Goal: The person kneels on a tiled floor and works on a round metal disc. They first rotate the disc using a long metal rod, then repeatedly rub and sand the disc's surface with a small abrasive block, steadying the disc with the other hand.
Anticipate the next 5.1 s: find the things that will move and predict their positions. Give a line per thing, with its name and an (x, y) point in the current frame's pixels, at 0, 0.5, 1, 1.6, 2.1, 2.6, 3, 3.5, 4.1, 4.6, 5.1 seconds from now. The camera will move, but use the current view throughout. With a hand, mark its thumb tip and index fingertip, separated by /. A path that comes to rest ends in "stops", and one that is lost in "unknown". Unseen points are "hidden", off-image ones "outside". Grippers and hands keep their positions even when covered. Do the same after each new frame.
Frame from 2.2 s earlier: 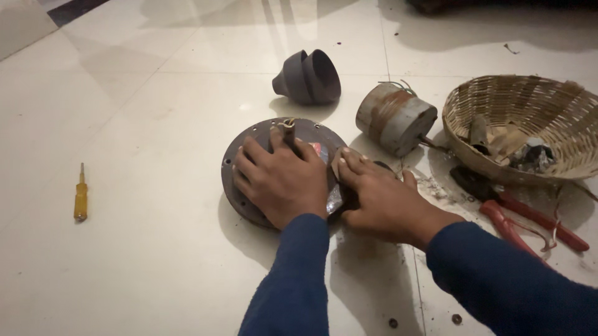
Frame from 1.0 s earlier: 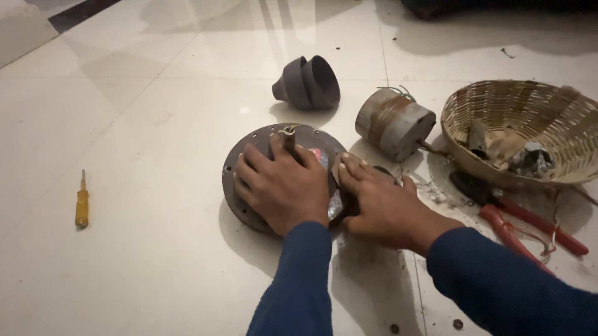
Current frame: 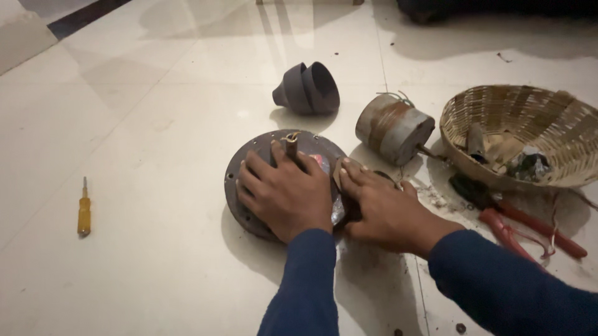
round dark metal disc (fan motor housing): (289, 186) (289, 186) (288, 188) (289, 191) (290, 192) (289, 196) (290, 196) (290, 198) (290, 199) stops
small abrasive block: (340, 175) (341, 176) (341, 174) (342, 170) (339, 168) (342, 175) (344, 182) (345, 202) (338, 216) (342, 192) (346, 192)
left hand: (297, 153)/(273, 148) (298, 155)/(273, 150) (309, 160)/(279, 149) (302, 160)/(282, 150) (301, 168)/(271, 155) (310, 163)/(279, 159) (305, 165)/(279, 164) (304, 169)/(277, 166) (306, 169)/(273, 168) (301, 176)/(251, 147) (308, 178)/(263, 154)
right hand: (348, 235)/(340, 166) (350, 235)/(341, 167) (349, 230)/(340, 163) (352, 225)/(343, 161) (347, 220)/(342, 160) (343, 238)/(344, 170) (342, 251)/(349, 178) (340, 279)/(346, 203) (347, 259)/(337, 219) (341, 208)/(343, 171) (339, 203)/(349, 177)

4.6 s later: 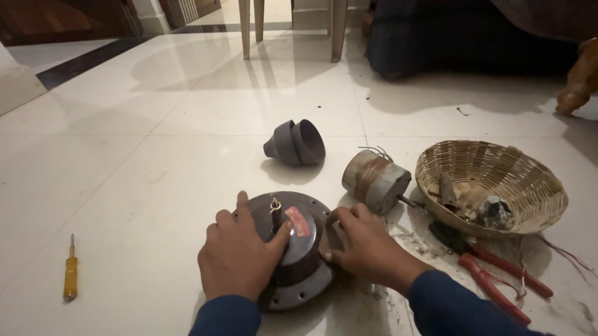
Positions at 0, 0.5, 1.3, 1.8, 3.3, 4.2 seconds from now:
round dark metal disc (fan motor housing): (276, 250) (277, 252) (277, 253) (278, 255) (273, 266) (267, 269)
small abrasive block: (329, 240) (333, 240) (328, 252) (324, 266) (323, 272) (317, 263)
left hand: (290, 226)/(243, 199) (297, 227)/(253, 204) (310, 240)/(256, 206) (312, 238)/(254, 210) (305, 237)/(275, 197) (299, 297)/(268, 212)
right hand: (329, 256)/(329, 219) (327, 251)/(335, 224) (322, 269)/(325, 246) (318, 286)/(330, 249) (321, 295)/(327, 274) (320, 283)/(320, 265)

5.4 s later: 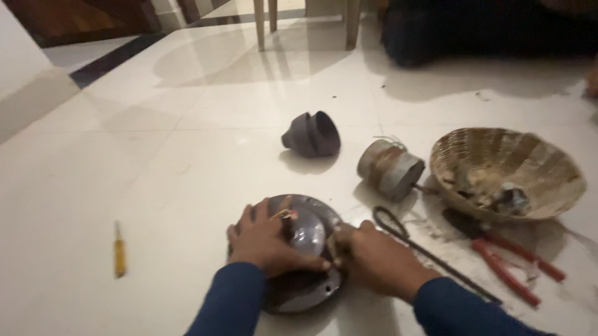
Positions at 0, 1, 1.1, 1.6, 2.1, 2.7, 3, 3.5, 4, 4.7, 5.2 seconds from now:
small abrasive block: (335, 245) (333, 245) (333, 244) (333, 244) (334, 243) (334, 243) (335, 243) (336, 240) (338, 251) (338, 262) (338, 262)
left hand: (321, 275)/(286, 198) (323, 272)/(285, 203) (323, 273)/(285, 204) (323, 272)/(283, 205) (325, 269)/(286, 207) (327, 269)/(286, 210) (327, 268)/(287, 208) (331, 261)/(284, 206) (330, 254)/(276, 210) stops

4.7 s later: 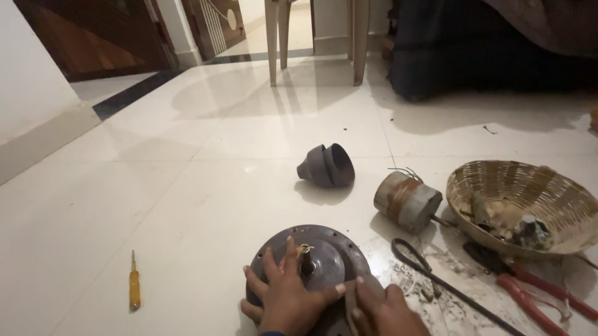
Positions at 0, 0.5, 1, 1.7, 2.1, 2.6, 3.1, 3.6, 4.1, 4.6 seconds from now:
small abrasive block: (356, 297) (356, 297) (356, 291) (357, 288) (356, 285) (357, 287) (359, 289) (366, 300) (369, 294) (371, 296)
left hand: (347, 294)/(291, 242) (347, 292)/(294, 241) (346, 295)/(294, 243) (346, 291)/(295, 245) (345, 290)/(295, 245) (348, 292)/(294, 248) (353, 288)/(298, 250) (357, 287)/(302, 251) stops
right hand: (355, 305)/(354, 276) (358, 301)/(354, 277) (360, 277)/(370, 279) (361, 289)/(358, 275) (365, 294)/(359, 272) (364, 276)/(368, 280) (366, 302)/(358, 272) (374, 304)/(368, 285) (371, 303)/(365, 274) (367, 326)/(361, 277)

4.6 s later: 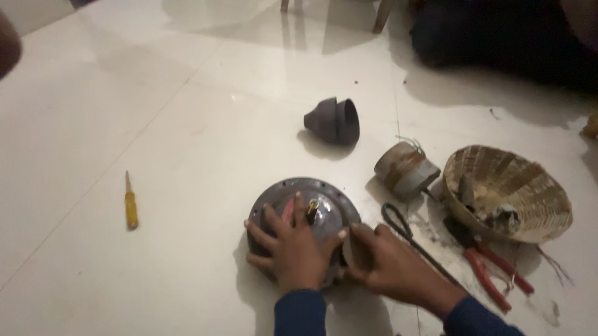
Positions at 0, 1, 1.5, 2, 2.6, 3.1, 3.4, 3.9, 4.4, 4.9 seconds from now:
small abrasive block: (353, 248) (355, 237) (354, 241) (352, 240) (350, 228) stops
left hand: (344, 237)/(298, 197) (344, 235)/(300, 197) (343, 235)/(299, 196) (343, 231)/(293, 201) (336, 245)/(291, 208) (337, 254)/(293, 209) stops
right hand: (346, 272)/(346, 231) (351, 261)/(348, 226) (351, 264)/(351, 228) (351, 262)/(350, 228) (353, 250)/(347, 234) (356, 247)/(343, 227) (355, 248)/(348, 229) (351, 250)/(347, 220) stops

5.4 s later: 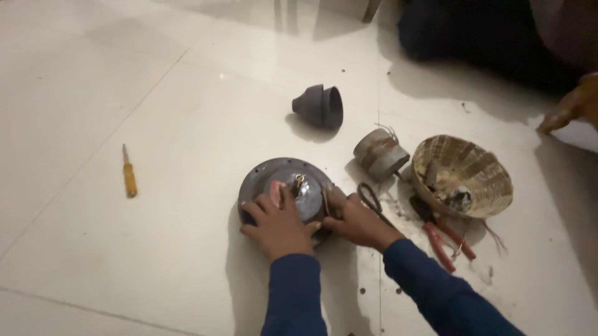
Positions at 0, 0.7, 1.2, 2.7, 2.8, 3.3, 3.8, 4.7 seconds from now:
small abrasive block: (328, 202) (330, 200) (329, 202) (330, 197) (331, 198) (335, 214) (332, 194) (329, 191)
left hand: (318, 229)/(280, 188) (319, 226)/(282, 185) (319, 224)/(282, 183) (325, 221)/(286, 186) (326, 221)/(286, 186) (326, 221)/(286, 184) (324, 223)/(286, 185) (321, 215)/(281, 184)
right hand: (324, 222)/(324, 200) (327, 222)/(326, 196) (323, 225)/(326, 199) (329, 213)/(330, 197) (330, 215)/(332, 201) (333, 233)/(337, 210) (329, 210)/(333, 200) (333, 201)/(327, 190)

